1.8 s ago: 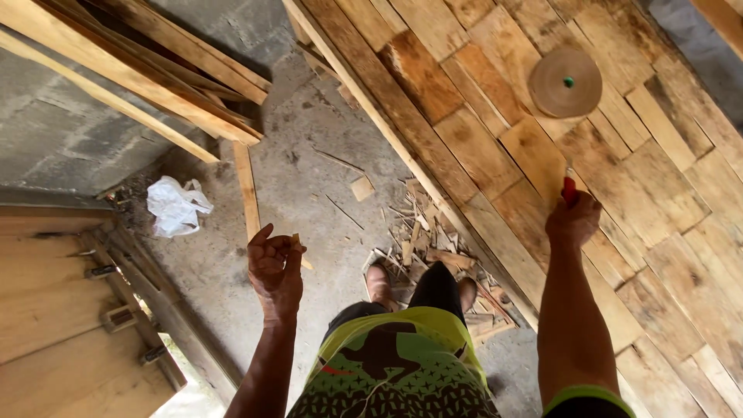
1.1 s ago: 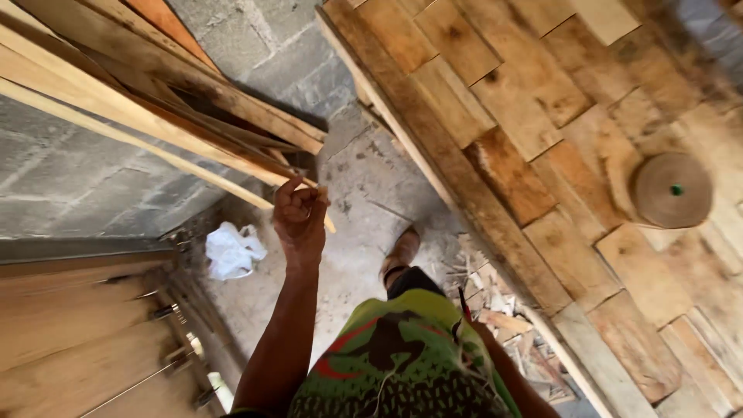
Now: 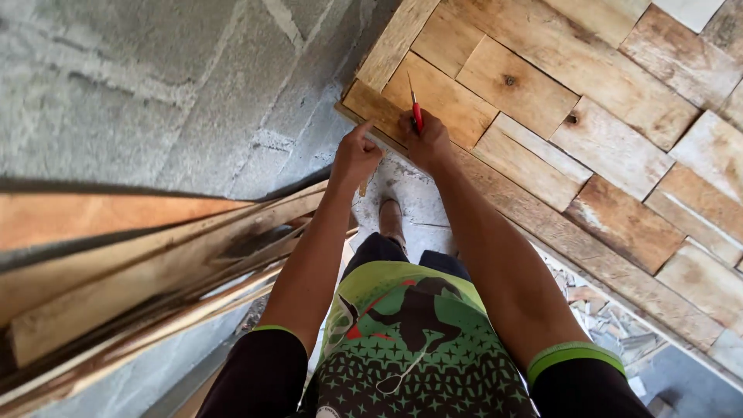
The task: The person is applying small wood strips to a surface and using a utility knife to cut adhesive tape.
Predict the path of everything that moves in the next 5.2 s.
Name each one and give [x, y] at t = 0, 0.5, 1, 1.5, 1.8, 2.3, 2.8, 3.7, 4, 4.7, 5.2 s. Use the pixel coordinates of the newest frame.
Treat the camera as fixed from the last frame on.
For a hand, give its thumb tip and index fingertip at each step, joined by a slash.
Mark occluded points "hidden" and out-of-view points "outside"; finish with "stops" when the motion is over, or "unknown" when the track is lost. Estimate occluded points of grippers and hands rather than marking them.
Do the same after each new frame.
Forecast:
red utility knife: [416, 113] [424, 125] [416, 114] [415, 112] [415, 101] [407, 97] [399, 95] [394, 90] [393, 91] [398, 88] [400, 88]
strip of brown adhesive tape: [366, 180] [397, 132] [397, 134] [392, 128] [388, 128] [385, 131] [386, 121] [384, 116] stops
left hand: [383, 151]/[373, 119] [393, 129]/[382, 102] [387, 140]/[390, 103] [381, 136]/[384, 107] [378, 132]/[357, 93] [385, 123]/[361, 87] [386, 124]/[382, 131] [386, 118]/[377, 128] [386, 116]/[376, 124] [391, 116]/[377, 128] [384, 124]/[377, 135]
right hand: [408, 123]/[406, 118] [418, 136]/[414, 132] [412, 120]/[415, 113] [409, 120]/[412, 113] [407, 112]/[403, 105] [388, 119]/[396, 110] [400, 110]/[408, 98] [398, 106]/[410, 90] [397, 101]/[410, 85] [395, 111]/[422, 81] [392, 111]/[422, 81]

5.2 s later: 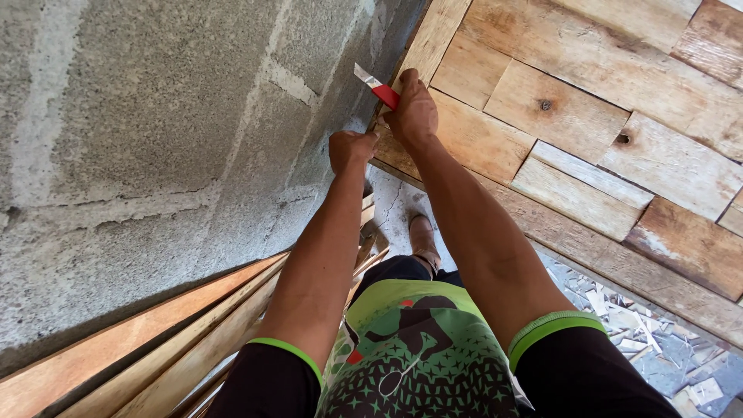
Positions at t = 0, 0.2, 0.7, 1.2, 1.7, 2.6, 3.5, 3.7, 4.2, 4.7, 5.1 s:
red utility knife: [383, 93] [388, 84] [390, 89] [415, 141] [414, 149] [405, 145] [412, 132] [411, 113] [406, 84] [481, 185] [587, 273]
strip of brown adhesive tape: [378, 123] [378, 122] [379, 127] [366, 167] [371, 167] [371, 168] [373, 172] [372, 177] [372, 189] [460, 199] [546, 287]
left hand: [377, 134]/[373, 146] [376, 132]/[370, 146] [379, 132]/[370, 148] [376, 138]/[375, 144] [382, 136]/[380, 141] [378, 136]/[379, 140] [365, 131]/[367, 137] [359, 134]/[360, 147] [364, 156]/[364, 158] [454, 209]/[458, 200] [541, 286]/[546, 279]
right hand: [381, 118]/[405, 79] [388, 109]/[408, 76] [388, 123]/[411, 77] [429, 156]/[422, 134] [421, 166]/[419, 142] [414, 158]/[409, 140] [409, 149]/[413, 132] [404, 135]/[423, 121] [391, 115]/[421, 98] [467, 201]/[473, 188] [561, 295]/[572, 282]

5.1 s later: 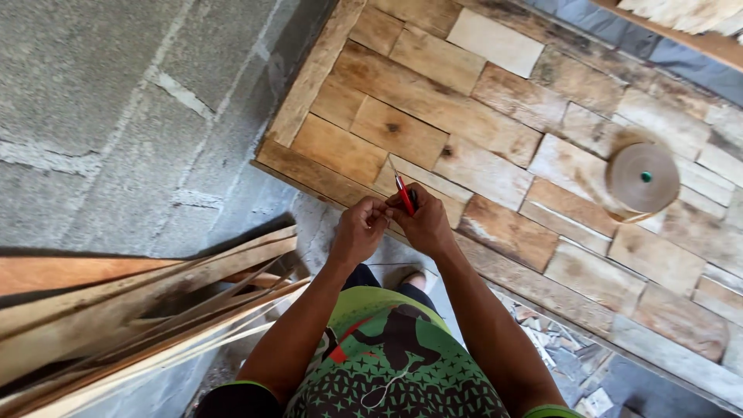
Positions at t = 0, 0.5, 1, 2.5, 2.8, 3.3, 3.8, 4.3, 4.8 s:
red utility knife: [403, 193] [429, 187] [408, 55] outside outside outside outside outside outside
strip of brown adhesive tape: [384, 212] [408, 205] [396, 84] outside outside outside outside outside outside
left hand: [385, 216]/[387, 211] [409, 211]/[403, 201] [394, 91]/[396, 93] outside outside outside stops
right hand: [389, 211]/[396, 202] [412, 208]/[422, 195] [402, 70]/[411, 61] outside outside outside outside outside outside

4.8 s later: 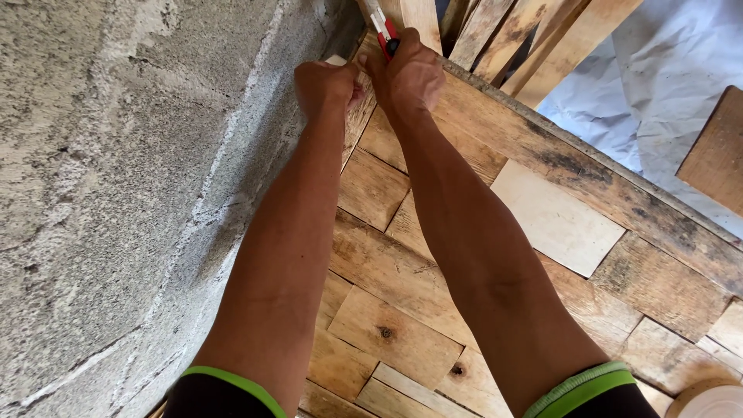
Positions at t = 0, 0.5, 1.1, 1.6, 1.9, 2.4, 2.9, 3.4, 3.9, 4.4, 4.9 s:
red utility knife: [384, 35] [383, 35] [383, 43] [373, 91] [367, 95] [348, 89] [402, 138] [461, 268] [496, 338] [502, 343] [508, 343]
strip of brown adhesive tape: [360, 69] [351, 73] [348, 78] [338, 81] [335, 84] [329, 85] hidden hidden hidden hidden hidden
left hand: [357, 63]/[350, 75] [345, 77]/[338, 87] [344, 77]/[338, 88] [336, 84]/[334, 88] [334, 83]/[333, 88] [330, 83]/[333, 85] [291, 83]/[286, 91] [330, 87]/[281, 90] [341, 90]/[289, 105] [350, 108]/[292, 118] [355, 72]/[327, 93]
right hand: [360, 57]/[407, 41] [360, 59]/[401, 43] [359, 55]/[397, 46] [379, 106]/[377, 84] [378, 112]/[371, 85] [357, 101]/[354, 82] [406, 156]/[407, 132] [461, 285]/[469, 260] [495, 356]/[506, 329] [501, 362]/[514, 336] [506, 362]/[519, 336]

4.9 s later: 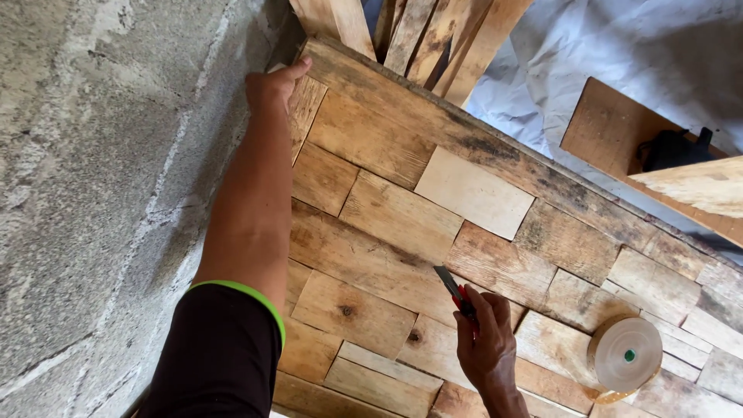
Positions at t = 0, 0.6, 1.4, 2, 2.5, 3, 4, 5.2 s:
red utility knife: [459, 297] [463, 302] [478, 405] outside outside outside outside outside
strip of brown adhesive tape: hidden hidden [450, 407] outside outside outside outside outside
left hand: [308, 62]/[283, 84] [308, 89]/[263, 100] [445, 416]/[432, 371] outside outside outside outside outside
right hand: [458, 315]/[468, 289] [463, 319]/[472, 294] [465, 413]/[461, 386] outside outside outside outside outside

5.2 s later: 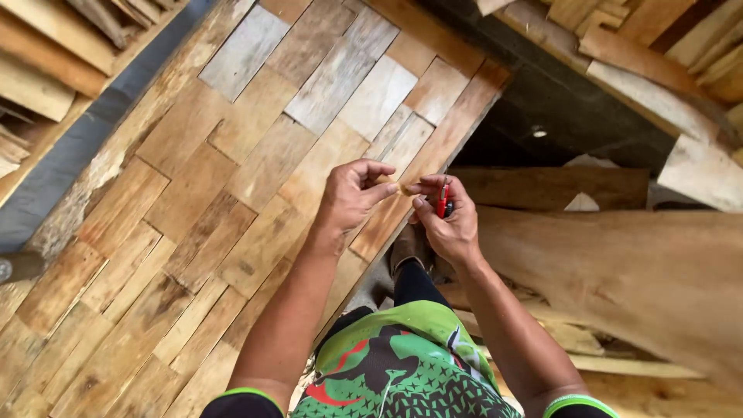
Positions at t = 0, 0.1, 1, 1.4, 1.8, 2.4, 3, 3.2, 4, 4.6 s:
red utility knife: [443, 201] [472, 170] [539, 47] [505, 61] [503, 63] [502, 61] [506, 62] [505, 64] [507, 44] [507, 43]
strip of brown adhesive tape: [402, 187] [435, 156] [491, 13] [478, 42] [480, 40] hidden hidden hidden hidden hidden
left hand: [395, 186]/[394, 169] [425, 151]/[422, 136] [487, 7]/[486, 8] [476, 37]/[472, 38] [477, 36]/[478, 32] [482, 32]/[472, 28] [469, 37]/[463, 37] [468, 41]/[464, 42] [462, 50]/[451, 41] [470, 32]/[454, 33]
right hand: [417, 197]/[423, 181] [446, 167]/[452, 150] [537, 47]/[553, 26] [513, 70]/[508, 55] [508, 74]/[503, 57] [507, 73]/[501, 54] [509, 75]/[502, 53] [508, 76]/[502, 55] [510, 55]/[525, 17] [508, 59]/[523, 14]

